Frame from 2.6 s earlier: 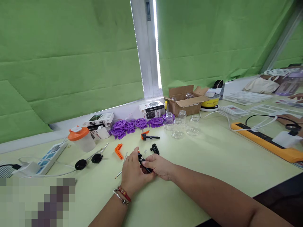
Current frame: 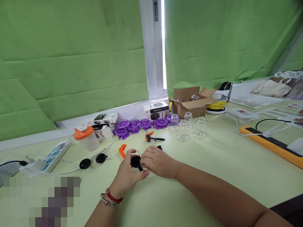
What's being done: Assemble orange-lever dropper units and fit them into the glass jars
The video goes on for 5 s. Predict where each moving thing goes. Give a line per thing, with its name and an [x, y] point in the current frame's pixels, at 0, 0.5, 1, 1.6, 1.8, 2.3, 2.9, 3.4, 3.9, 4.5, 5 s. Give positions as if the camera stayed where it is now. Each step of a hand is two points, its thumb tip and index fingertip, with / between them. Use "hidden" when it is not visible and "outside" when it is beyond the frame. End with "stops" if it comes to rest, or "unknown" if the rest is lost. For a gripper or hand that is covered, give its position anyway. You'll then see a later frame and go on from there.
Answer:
black dropper unit with orange lever: [136, 162] [137, 163] [137, 163] [138, 164] [138, 164] [140, 166] [147, 171] stops
left hand: [147, 171]/[138, 153] [147, 172]/[140, 154] [148, 174]/[141, 155] [150, 175]/[141, 155] [149, 176]/[142, 156] [151, 181]/[144, 157] [159, 193]/[152, 161] [158, 188]/[152, 161] stops
right hand: [144, 163]/[144, 164] [147, 164]/[144, 166] [147, 164]/[142, 167] [147, 164]/[142, 169] [147, 164]/[144, 168] [148, 170]/[147, 169] [154, 177]/[154, 177] [152, 176]/[152, 176] [151, 177]/[150, 176] [150, 178]/[151, 177] [150, 179]/[152, 174]

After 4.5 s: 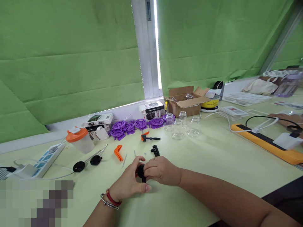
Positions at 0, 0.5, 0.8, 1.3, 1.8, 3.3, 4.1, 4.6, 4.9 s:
right hand: [145, 178]/[146, 177] [145, 179]/[147, 174] [148, 181]/[149, 174] [152, 187]/[148, 178] [153, 185]/[149, 179] [153, 186]/[152, 180] [152, 183]/[149, 178] [150, 174]/[145, 175] [151, 173]/[146, 174]

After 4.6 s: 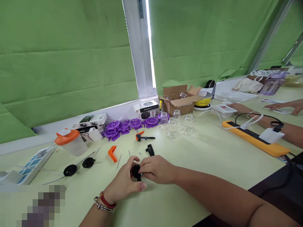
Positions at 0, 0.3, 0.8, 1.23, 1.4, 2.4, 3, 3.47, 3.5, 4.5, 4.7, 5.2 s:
black dropper unit with orange lever: [136, 171] [137, 171] [138, 171] [138, 171] [138, 171] [129, 164] [122, 140] [124, 143] stops
orange plastic lever: [110, 154] [110, 154] [110, 154] [110, 154] [110, 154] [110, 154] [110, 154] [110, 154] [110, 154] [110, 154] [109, 155] [103, 161]
right hand: [144, 174]/[139, 176] [145, 173]/[141, 174] [148, 179]/[145, 175] [148, 180]/[148, 175] [149, 181]/[150, 181] [144, 163]/[144, 162] [133, 141]/[133, 142] [135, 143]/[134, 144] [135, 143]/[135, 144] [117, 160]/[115, 162] [118, 162]/[117, 163] [118, 157]/[116, 158]

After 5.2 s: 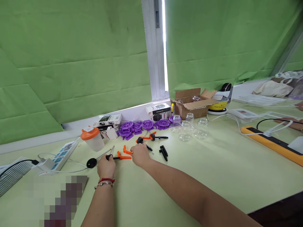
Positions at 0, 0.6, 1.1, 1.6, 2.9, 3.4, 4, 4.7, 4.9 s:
round black dropper head with metal tube: [108, 158] [134, 153] [140, 157] [144, 158] [138, 153] [130, 151] [131, 152] [150, 163] [152, 163]
orange plastic lever: [127, 151] [157, 134] [158, 141] [153, 150] [141, 148] [133, 146] [133, 146] [152, 158] [154, 159]
left hand: [112, 155]/[110, 154] [135, 149]/[133, 148] [144, 155]/[144, 152] [150, 160]/[145, 150] [140, 153]/[138, 144] [131, 149]/[128, 143] [131, 149]/[129, 144] [154, 162]/[155, 152] [156, 163]/[159, 156]
right hand: [133, 154]/[132, 154] [164, 141]/[162, 136] [168, 147]/[164, 142] [164, 154]/[160, 150] [158, 157]/[156, 155] [145, 165]/[146, 166] [145, 166]/[144, 167] [152, 146]/[150, 145] [151, 148]/[149, 149]

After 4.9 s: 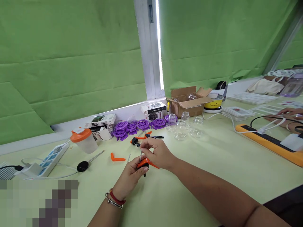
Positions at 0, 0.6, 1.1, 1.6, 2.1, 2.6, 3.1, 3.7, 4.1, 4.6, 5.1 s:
round black dropper head with metal tube: [144, 166] [149, 174] [148, 171] [150, 175] [149, 176] [148, 171] [144, 168] [133, 157] stops
orange plastic lever: [147, 161] [153, 169] [152, 166] [154, 170] [155, 172] [155, 168] [146, 159] [137, 149] [138, 149] [135, 146] [136, 147]
short metal pin: [141, 156] [143, 160] [143, 160] [145, 162] [144, 165] hidden hidden hidden hidden hidden hidden
black plastic nozzle piece: hidden hidden hidden hidden hidden hidden hidden [158, 152] [158, 152] [157, 152] [150, 163]
left hand: [149, 166]/[152, 157] [153, 173]/[154, 164] [150, 169]/[149, 166] [153, 174]/[152, 170] [155, 184]/[154, 169] [152, 175]/[152, 164] [148, 166]/[148, 158] [133, 152]/[136, 156] [133, 152]/[136, 156] [130, 151]/[135, 154] [133, 153]/[137, 155]
right hand: [144, 150]/[142, 151] [145, 153]/[142, 155] [144, 154]/[142, 154] [146, 156]/[143, 157] [149, 159]/[144, 163] [149, 161]/[145, 166] [149, 169]/[136, 168] [158, 153]/[162, 152] [160, 155]/[162, 153] [160, 154]/[162, 156] [151, 165]/[152, 165]

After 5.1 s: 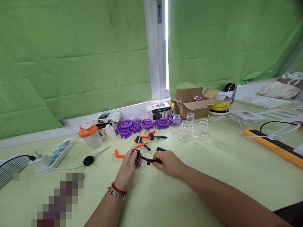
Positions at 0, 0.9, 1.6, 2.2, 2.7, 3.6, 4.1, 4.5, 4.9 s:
left hand: [138, 150]/[141, 153] [139, 151]/[139, 148] [134, 151]/[135, 146] [136, 152]/[138, 147] [138, 152]/[140, 147] [140, 154]/[135, 144] [139, 154]/[135, 144] [140, 155]/[134, 148] [140, 154]/[134, 150]

